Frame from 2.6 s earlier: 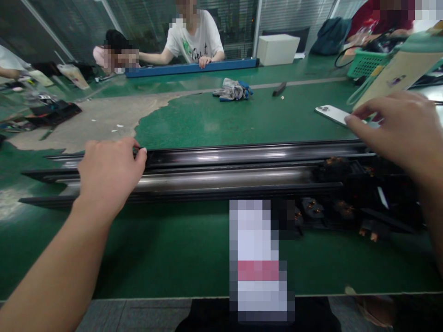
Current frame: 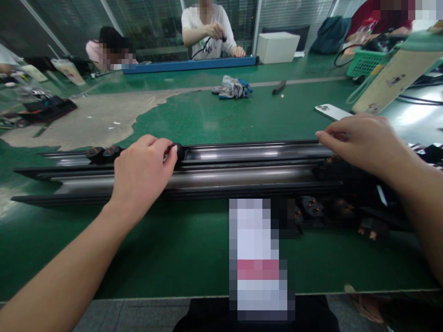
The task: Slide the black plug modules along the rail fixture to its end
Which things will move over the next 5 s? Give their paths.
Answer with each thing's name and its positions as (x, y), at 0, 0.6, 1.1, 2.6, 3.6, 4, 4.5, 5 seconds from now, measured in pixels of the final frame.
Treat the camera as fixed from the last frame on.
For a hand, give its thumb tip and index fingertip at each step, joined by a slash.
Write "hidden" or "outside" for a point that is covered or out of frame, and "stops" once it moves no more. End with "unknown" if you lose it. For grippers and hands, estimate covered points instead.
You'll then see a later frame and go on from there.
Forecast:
black plug module: (176, 154) (188, 153) (200, 152) (222, 150) (248, 149) (259, 148) (271, 148) (270, 147)
left hand: (174, 149)/(171, 150) (185, 152)/(185, 149) (194, 157)/(195, 148) (213, 172)/(220, 153) (237, 158)/(245, 148) (246, 156)/(255, 149) (258, 156)/(266, 149) (216, 155)/(220, 150)
right hand: (319, 139)/(335, 146) (319, 138)/(335, 146) (320, 138)/(336, 145) (329, 131)/(342, 139) (318, 136)/(337, 145) (317, 135)/(335, 145) (302, 147)/(275, 137) (298, 150)/(278, 133)

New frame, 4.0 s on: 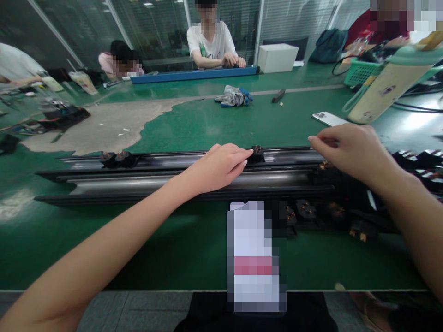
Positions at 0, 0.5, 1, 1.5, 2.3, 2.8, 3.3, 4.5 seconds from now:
black plug module: (257, 154) (267, 154) (267, 154) (266, 154) (275, 154) (276, 153) (278, 153) (310, 153)
left hand: (245, 161)/(253, 155) (255, 161)/(263, 155) (217, 161)/(220, 156) (204, 179)/(194, 188) (201, 172)/(188, 185) (204, 176)/(191, 188) stops
right hand: (310, 142)/(328, 152) (295, 153)/(271, 144) (292, 156)/(274, 140) (282, 166)/(262, 153) (292, 163)/(272, 157) (292, 158)/(274, 161) (285, 162)/(268, 158) (313, 147)/(313, 159)

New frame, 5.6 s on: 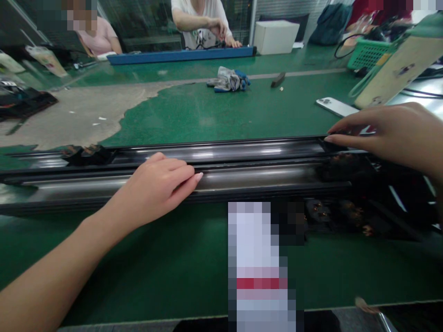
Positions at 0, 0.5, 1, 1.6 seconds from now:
black plug module: (334, 144) (346, 143) (358, 142) (373, 142)
right hand: (325, 134)/(333, 140) (334, 135)/(349, 138) (343, 138)/(362, 134) (349, 136)/(373, 133)

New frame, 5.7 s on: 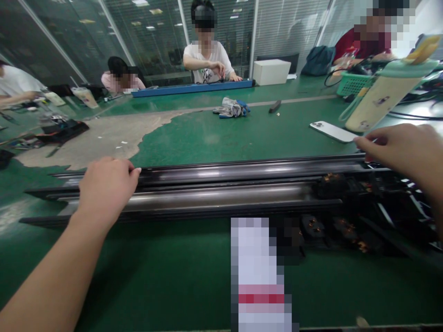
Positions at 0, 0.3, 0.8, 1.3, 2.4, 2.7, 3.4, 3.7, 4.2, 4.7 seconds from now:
black plug module: hidden (130, 173) (131, 173) (146, 174) (169, 175) (174, 174) (181, 173) (183, 174) (187, 172) (207, 170)
left hand: (140, 167)/(131, 172) (135, 169)/(131, 171) (135, 168)/(126, 173) (154, 168)/(145, 169) (171, 163)/(169, 167) (172, 162)/(171, 169) (181, 170)/(180, 154) (182, 168)/(180, 159) (181, 167)/(175, 179) (194, 180)/(199, 176)
right hand: (353, 144)/(364, 151) (350, 146)/(362, 154) (349, 148)/(360, 156) (347, 148)/(362, 159) (346, 150)/(359, 158) (345, 149)/(359, 157) (343, 149)/(358, 157) (344, 149)/(358, 157) (339, 148)/(360, 158) (339, 148)/(359, 159)

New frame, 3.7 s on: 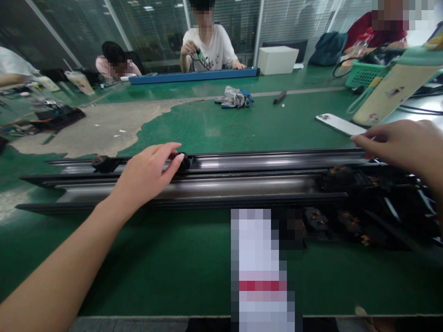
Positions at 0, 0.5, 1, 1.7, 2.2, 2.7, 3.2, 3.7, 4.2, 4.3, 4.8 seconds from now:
black plug module: (182, 163) (186, 162) (207, 160) (217, 160) (222, 160) (234, 160) (248, 159) (261, 158) (285, 158) (289, 158) (295, 159)
left hand: (181, 157)/(180, 148) (180, 156)/(175, 169) (194, 170)/(199, 166) (198, 174)/(208, 167) (202, 173)/(212, 165) (220, 166)/(225, 160) (237, 167)/(241, 160) (250, 171)/(254, 163) (274, 169)/(281, 162) (279, 169)/(287, 164) (246, 159)/(250, 156)
right hand: (350, 141)/(363, 150) (345, 140)/(365, 151) (345, 140)/(364, 152) (352, 137)/(360, 142) (316, 142)/(308, 144) (301, 155)/(295, 158) (299, 159)/(289, 158) (298, 159)/(288, 156) (302, 157)/(284, 142) (301, 159)/(281, 148) (302, 158)/(284, 154)

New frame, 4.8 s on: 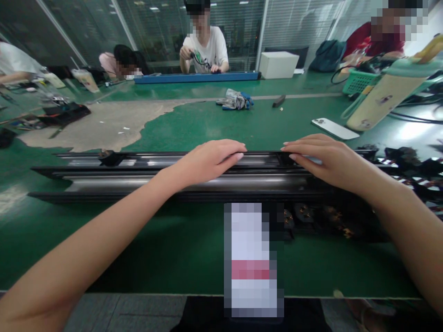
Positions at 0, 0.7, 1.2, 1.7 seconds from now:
black plug module: (288, 159) (302, 158) (308, 157) (329, 157)
left hand: (242, 157)/(247, 155) (147, 140)/(145, 139) (146, 149)/(125, 145) (140, 151)/(130, 156)
right hand: (294, 158)/(278, 154) (304, 153)/(300, 156) (306, 154)/(306, 154) (323, 155)/(328, 154)

